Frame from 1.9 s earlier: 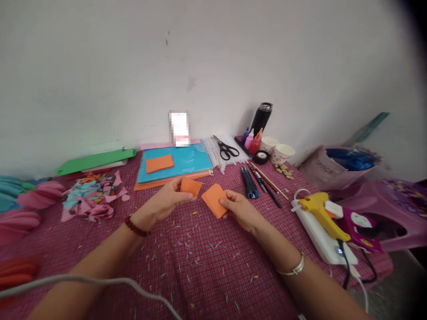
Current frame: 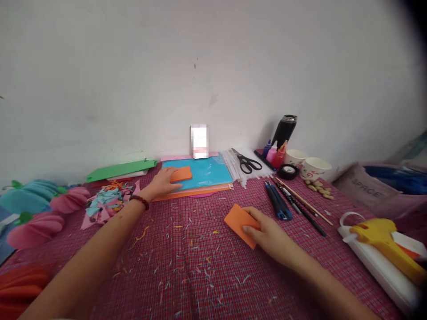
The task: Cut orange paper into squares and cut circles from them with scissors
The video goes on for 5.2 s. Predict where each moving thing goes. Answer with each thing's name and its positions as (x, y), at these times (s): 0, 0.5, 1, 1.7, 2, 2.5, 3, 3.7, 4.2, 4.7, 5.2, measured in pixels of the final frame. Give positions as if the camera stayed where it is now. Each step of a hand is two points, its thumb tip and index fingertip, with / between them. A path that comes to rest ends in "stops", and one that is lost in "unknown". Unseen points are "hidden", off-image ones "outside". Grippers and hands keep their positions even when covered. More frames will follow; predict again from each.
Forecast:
bunch of folded orange papers: (241, 224) (246, 219) (247, 221) (247, 218) (254, 219) (254, 221) (247, 204) (247, 208) (242, 212) stops
left hand: (181, 185)/(180, 171) (181, 178)/(179, 174) (181, 176)/(180, 175) (182, 177)/(177, 169) (219, 191)/(223, 183) (252, 214)/(256, 207) (240, 208)/(236, 198) (238, 203)/(234, 200) (236, 201)/(233, 203) stops
right hand: (244, 227)/(237, 215) (249, 220)/(243, 204) (251, 217)/(246, 203) (252, 216)/(245, 205) (250, 213)/(244, 206) (249, 214)/(244, 207) (272, 208)/(248, 192) (251, 218)/(245, 196) (247, 225)/(243, 201) (247, 224)/(243, 203) (252, 217)/(245, 201)

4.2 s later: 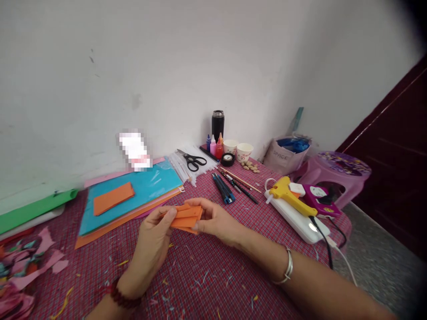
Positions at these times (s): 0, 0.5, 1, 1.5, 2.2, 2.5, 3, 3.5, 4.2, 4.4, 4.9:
bunch of folded orange papers: (185, 218) (186, 219) (187, 219) (196, 215) (199, 220) stops
stack of orange paper rectangles: (113, 198) (113, 198) (113, 198) (113, 198) (120, 192) (110, 180) (151, 304) outside outside outside outside
left hand: (177, 209)/(177, 211) (179, 210)/(177, 210) (176, 211)/(176, 213) (167, 214)/(168, 194) (112, 204)/(119, 190) (111, 183)/(114, 193) (154, 314)/(169, 307) outside outside outside outside
right hand: (189, 230)/(186, 206) (188, 230)/(186, 208) (191, 220)/(187, 205) (200, 213)/(193, 207) (202, 215)/(195, 212) (202, 213)/(195, 208) (145, 317)/(146, 296) outside outside outside outside

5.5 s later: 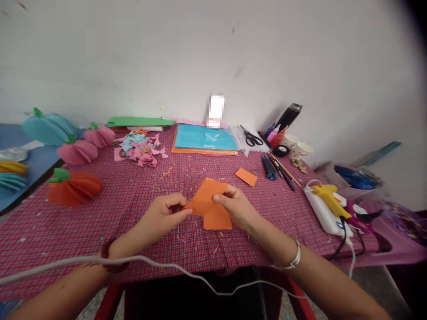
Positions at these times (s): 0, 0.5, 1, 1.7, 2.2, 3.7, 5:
orange paper rectangle: hidden hidden hidden (195, 230) (181, 223) (179, 216) (179, 217)
orange paper rectangle: hidden hidden hidden (196, 215) (136, 200) stops
left hand: (190, 208)/(186, 214) (173, 240)/(186, 231) (184, 219)/(187, 222) (178, 220)/(181, 225) (127, 232)/(137, 216) (170, 238)/(181, 231) (154, 234)/(165, 220)
right hand: (213, 197)/(211, 193) (202, 227)/(199, 231) (211, 215)/(208, 212) (204, 218)/(202, 214) (200, 223)/(193, 225) (194, 232)/(183, 224) (196, 236)/(191, 231)

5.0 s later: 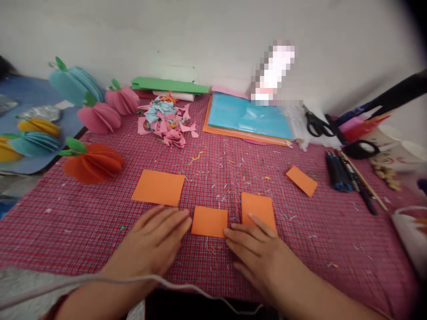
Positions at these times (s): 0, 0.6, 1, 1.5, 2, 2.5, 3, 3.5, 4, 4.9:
orange paper rectangle: (209, 222) (232, 194) (293, 175) (306, 178) stops
orange paper rectangle: (159, 188) (163, 184) (164, 190) (160, 192) (171, 181) (183, 246) (182, 231) stops
left hand: (179, 239)/(192, 221) (168, 201)/(182, 186) (165, 202)/(178, 171) (164, 194)/(171, 167) (172, 180)/(166, 184) (176, 256)/(174, 256) (160, 253)/(162, 239) (178, 280)/(185, 260) (179, 286)/(184, 266) (165, 247)/(184, 240)
right hand: (231, 254)/(223, 241) (250, 202)/(231, 189) (293, 189)/(290, 172) (238, 200)/(224, 184) (210, 210)/(203, 181) (203, 255)/(195, 257) (200, 230)/(190, 209) (198, 230)/(186, 211) (182, 302)/(175, 240) (192, 256)/(183, 230)

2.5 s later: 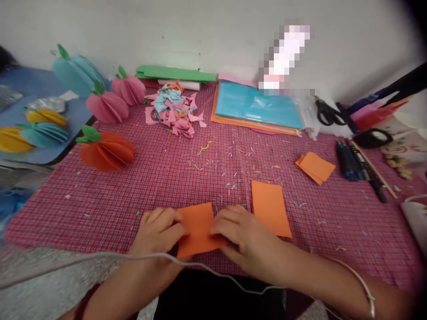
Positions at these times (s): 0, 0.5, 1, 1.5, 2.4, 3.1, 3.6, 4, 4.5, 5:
stack of orange paper rectangles: (270, 208) (270, 208) (270, 208) (270, 208) (270, 208) (270, 208) (270, 208) (277, 199) (272, 206) (270, 206)
orange paper rectangle: (197, 229) (196, 215) (195, 219) (192, 218) (195, 218) (314, 164) (320, 168) stops
orange paper rectangle: hidden hidden hidden hidden hidden hidden hidden (256, 224) (230, 233) (203, 230)
left hand: (191, 238)/(189, 238) (175, 236)/(178, 222) (193, 260)/(199, 242) (195, 265)/(198, 248) (180, 230)/(197, 225) (263, 230)/(276, 207) (259, 233)/(271, 205) (274, 218)/(274, 219) (212, 264)/(224, 264) (187, 251)/(193, 245)
right hand: (217, 237)/(209, 239) (212, 215)/(201, 196) (210, 216)/(197, 198) (198, 279)/(188, 224) (207, 238)/(197, 214) (308, 190)/(309, 166) (284, 235)/(276, 198) (294, 223)/(291, 225) (284, 237)/(274, 225) (262, 243)/(249, 236)

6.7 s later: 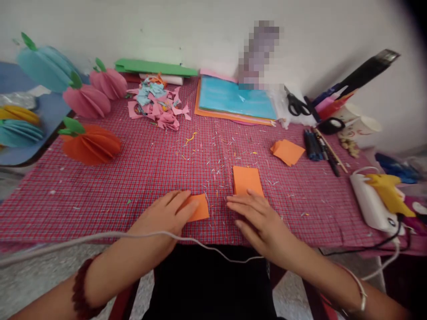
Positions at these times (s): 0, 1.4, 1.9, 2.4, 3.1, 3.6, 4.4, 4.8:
orange paper rectangle: (195, 207) (290, 150) stops
orange paper rectangle: hidden hidden hidden hidden (216, 210) (202, 224) (194, 217) (195, 218)
left hand: (178, 216)/(198, 203) (252, 225)/(243, 235) (236, 210)/(246, 195) (231, 218)/(248, 180) (199, 246)/(217, 239) (180, 234)/(191, 237) (179, 215)/(188, 213) (172, 226)/(189, 219)
right hand: (240, 220)/(225, 206) (273, 188)/(266, 187) (274, 187)/(270, 163) (256, 209)/(250, 183) (249, 231)/(240, 221) (236, 221)/(223, 210) (221, 214)/(215, 214) (212, 223)/(195, 214)

